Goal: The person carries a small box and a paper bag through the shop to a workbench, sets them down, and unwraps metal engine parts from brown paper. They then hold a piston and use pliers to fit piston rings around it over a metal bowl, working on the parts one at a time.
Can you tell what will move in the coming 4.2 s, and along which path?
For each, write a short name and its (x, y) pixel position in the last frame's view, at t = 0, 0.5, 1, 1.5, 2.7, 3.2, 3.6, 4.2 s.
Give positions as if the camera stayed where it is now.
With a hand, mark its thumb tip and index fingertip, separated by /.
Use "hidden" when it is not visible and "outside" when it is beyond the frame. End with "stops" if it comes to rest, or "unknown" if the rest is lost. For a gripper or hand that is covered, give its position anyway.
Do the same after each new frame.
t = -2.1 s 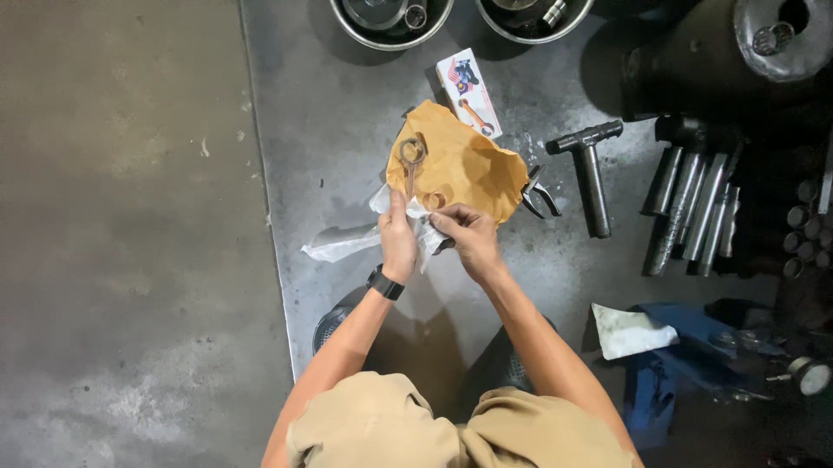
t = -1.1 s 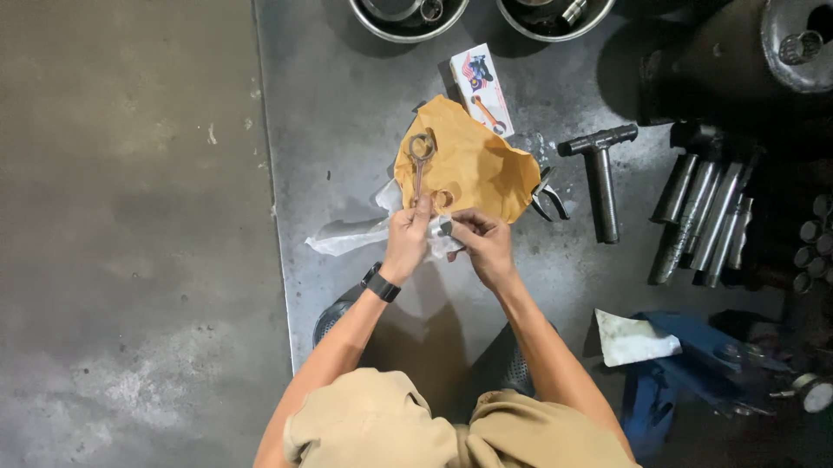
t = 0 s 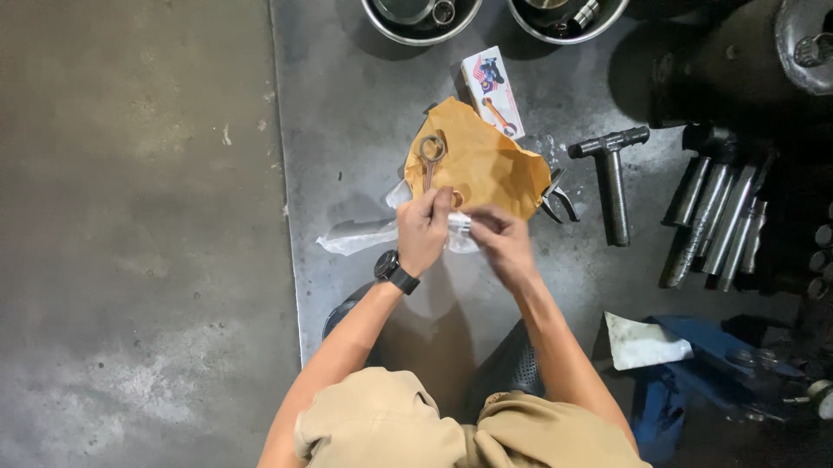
steel crank pin: (463, 226) (490, 198) (516, 192) (519, 198) (495, 205) (502, 220) (494, 203) (477, 215)
small white wrapper: (461, 234) (463, 194) (366, 142) (456, 168) (436, 145) stops
left hand: (447, 190)/(451, 203) (442, 198)/(448, 191) (339, 153)/(339, 147) (435, 164)/(438, 155) (459, 208)/(464, 188) (452, 208)/(459, 189) (451, 213)/(455, 187) (461, 227)/(463, 203)
right hand: (470, 224)/(466, 212) (476, 210)/(485, 184) (530, 202)/(521, 186) (536, 203)/(521, 188) (514, 196)/(494, 211) (508, 206)/(504, 203) (487, 216)/(497, 191) (473, 228)/(476, 206)

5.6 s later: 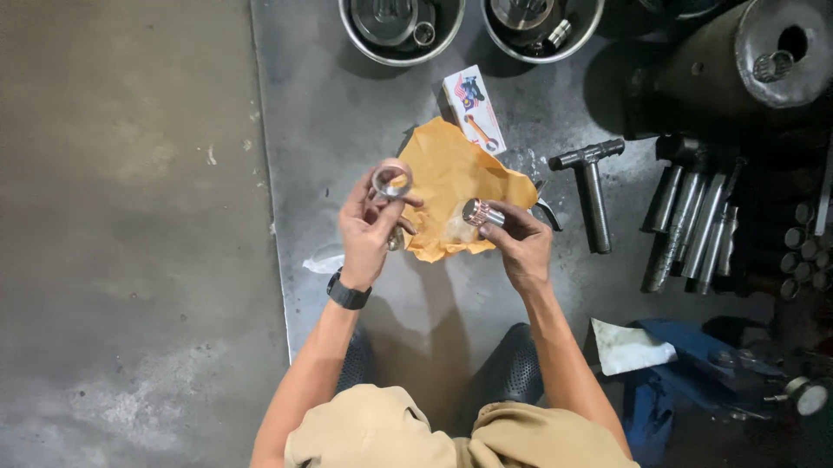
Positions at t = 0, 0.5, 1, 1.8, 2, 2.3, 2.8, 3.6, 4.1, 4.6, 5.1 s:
copper-colored connecting rod: (392, 195) (428, 215) (447, 216) (441, 219) (453, 213) (485, 207) (481, 222) (461, 204) (457, 208) (500, 191) (480, 198)
steel crank pin: (487, 214) (473, 215) (472, 222) (462, 220) (475, 208) (500, 219) (497, 230) (478, 210) (471, 208) hidden hidden
copper needle bearing cage: (474, 212) (459, 212) (457, 219) (448, 216) (462, 207) (492, 211) (490, 225) hidden hidden hidden hidden
left hand: (401, 201)/(394, 165) (412, 206)/(427, 176) (439, 220)/(450, 187) (436, 221)/(443, 196) (457, 221)/(451, 191) (470, 223)/(471, 198) (469, 236)/(474, 205) (454, 223)/(451, 201) (439, 219)/(439, 185) (480, 237)/(473, 174) (457, 209)/(460, 153)
right hand: (482, 230)/(487, 204) (466, 230)/(472, 204) (464, 234)/(471, 210) (455, 226)/(461, 214) (475, 214)/(473, 205) (556, 193)/(507, 178) (527, 196)/(487, 203) (508, 164)/(472, 177) (474, 194)/(475, 196) (528, 171)/(508, 196) (499, 191)/(489, 208)

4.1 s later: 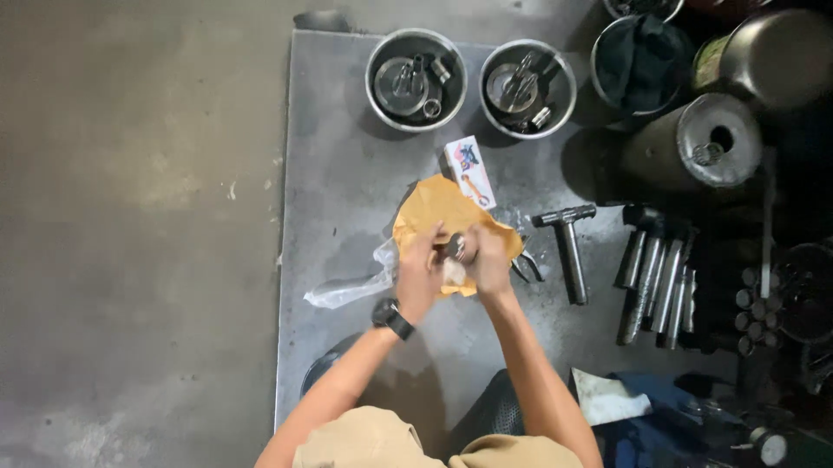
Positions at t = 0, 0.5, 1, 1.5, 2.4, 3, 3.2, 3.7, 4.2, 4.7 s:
copper-colored connecting rod: (454, 247) (492, 234) (474, 239) (472, 280) (475, 248) (453, 261) stops
steel crank pin: (466, 248) hidden hidden hidden (474, 231) (457, 239) (462, 242) (473, 249) stops
left hand: (438, 256)/(440, 225) (474, 271)/(471, 217) (457, 244)/(461, 198) (453, 259)/(459, 214) (459, 268)/(465, 264) (463, 267)/(456, 268) (450, 261)/(458, 274) (446, 257)/(452, 285) (448, 266)/(459, 287) (449, 269)/(453, 285)
right hand: (470, 236)/(469, 239) (517, 219)/(499, 240) (492, 234)/(482, 249) (501, 235)/(482, 254) (480, 243)/(473, 219) (448, 265)/(443, 243) (466, 266)/(455, 228) (475, 253)/(461, 247) (476, 258)/(460, 252) (476, 251)/(463, 247)

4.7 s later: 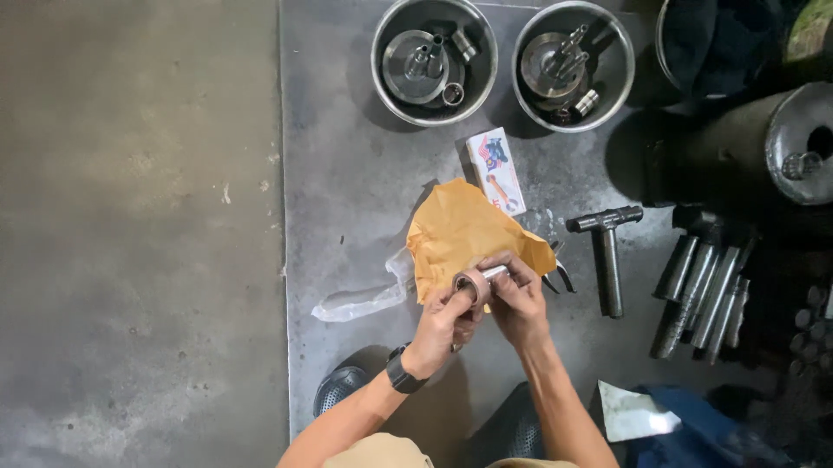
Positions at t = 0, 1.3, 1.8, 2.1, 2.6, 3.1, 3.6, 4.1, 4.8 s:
brown wrapping paper: (469, 237) (469, 237) (469, 237) (469, 237) (469, 237) (469, 237) (469, 237) (478, 261) (438, 252)
copper-colored connecting rod: (470, 294) (407, 206) (431, 108) stops
steel crank pin: (493, 273) (474, 70) stops
small white wrapper: (473, 282) (473, 282) (473, 282) (473, 282) (470, 264) (511, 255) (473, 258) (464, 242) hidden
clear plastic sleeve: (364, 298) (364, 298) (364, 298) (369, 289) (363, 273) (370, 269) (461, 281) (456, 258) (445, 292)
left hand: (469, 299)/(474, 317) (371, 215)/(413, 193) (385, 238)/(403, 223) (375, 262)/(386, 252) (359, 283)/(353, 280) (375, 282)/(388, 275) (444, 252)/(467, 242) (430, 263)/(421, 251) (419, 240)/(421, 226)
right hand: (501, 281)/(486, 270) (420, 225)/(415, 198) (445, 116)/(445, 112) (441, 121)/(451, 120) (471, 275)/(488, 257) (511, 265)/(516, 249) (469, 275)/(471, 251) (470, 240)/(480, 226) (487, 273)/(480, 250)

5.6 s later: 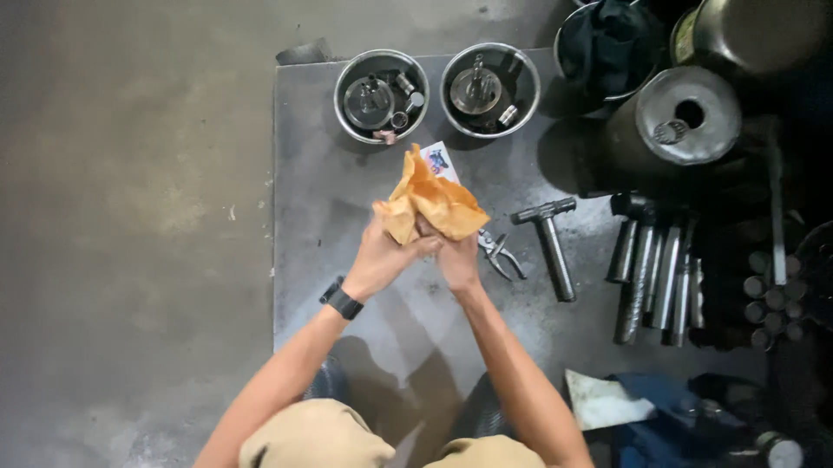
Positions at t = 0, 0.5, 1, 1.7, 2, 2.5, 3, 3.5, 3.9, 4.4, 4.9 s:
brown wrapping paper: (429, 204) (475, 222) (471, 159) (400, 150) (378, 123) (426, 152) (423, 179) (421, 200) (435, 186) (463, 186) (464, 199)
left hand: (426, 236)/(420, 214) (467, 236)/(463, 220) (460, 174)/(465, 167) (397, 157)/(410, 151) (400, 142)/(412, 128) (423, 163)/(437, 157) (405, 167)/(434, 175) (420, 219)/(437, 204) (431, 205)/(445, 202) (443, 225)/(453, 153) (448, 222)/(448, 212)
right hand: (425, 220)/(432, 200) (494, 248)/(474, 221) (484, 174)/(491, 162) (415, 156)/(425, 143) (401, 179)/(399, 123) (453, 167)/(460, 143) (428, 180)/(430, 171) (409, 200)/(410, 172) (450, 161)/(442, 157) (459, 163)/(448, 192) (473, 168)/(455, 196)

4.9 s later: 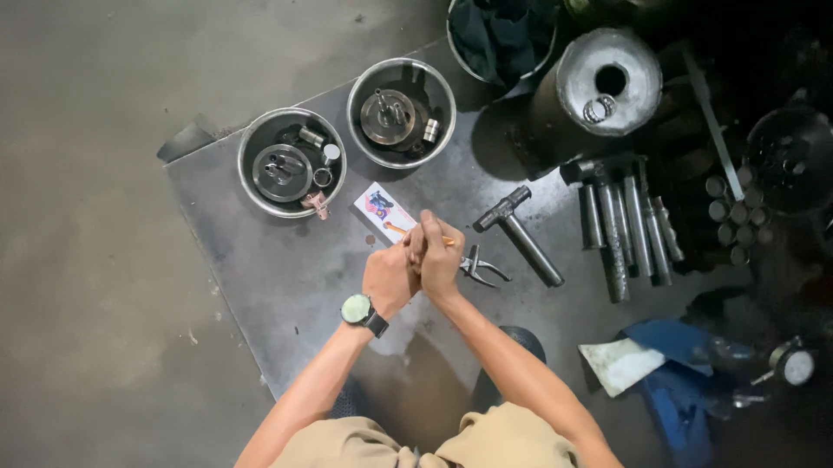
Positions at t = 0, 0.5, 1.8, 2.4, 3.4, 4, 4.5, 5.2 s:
brown wrapping paper: (429, 247) (426, 260) (552, 195) (555, 200) (555, 200) (555, 200) (555, 200) hidden
small white printed box: (384, 214) (384, 214) (384, 214) (367, 214) (413, 200) (419, 205) stops
round metal pan lid: outside outside outside outside outside outside outside (463, 223)
left hand: (421, 265)/(417, 255) (422, 261)/(416, 255) (395, 272)/(387, 251) (358, 265)/(354, 255) (370, 260)/(371, 256) (304, 234)/(313, 231) (351, 237)/(357, 236) (256, 229)/(270, 223)
right hand: (427, 213)/(420, 248) (456, 199)/(448, 235) (554, 208)/(578, 200) (384, 224)/(391, 203) (409, 219)/(425, 188) (509, 147)/(505, 137) (675, 28)/(678, 28) (503, 238)/(491, 226)

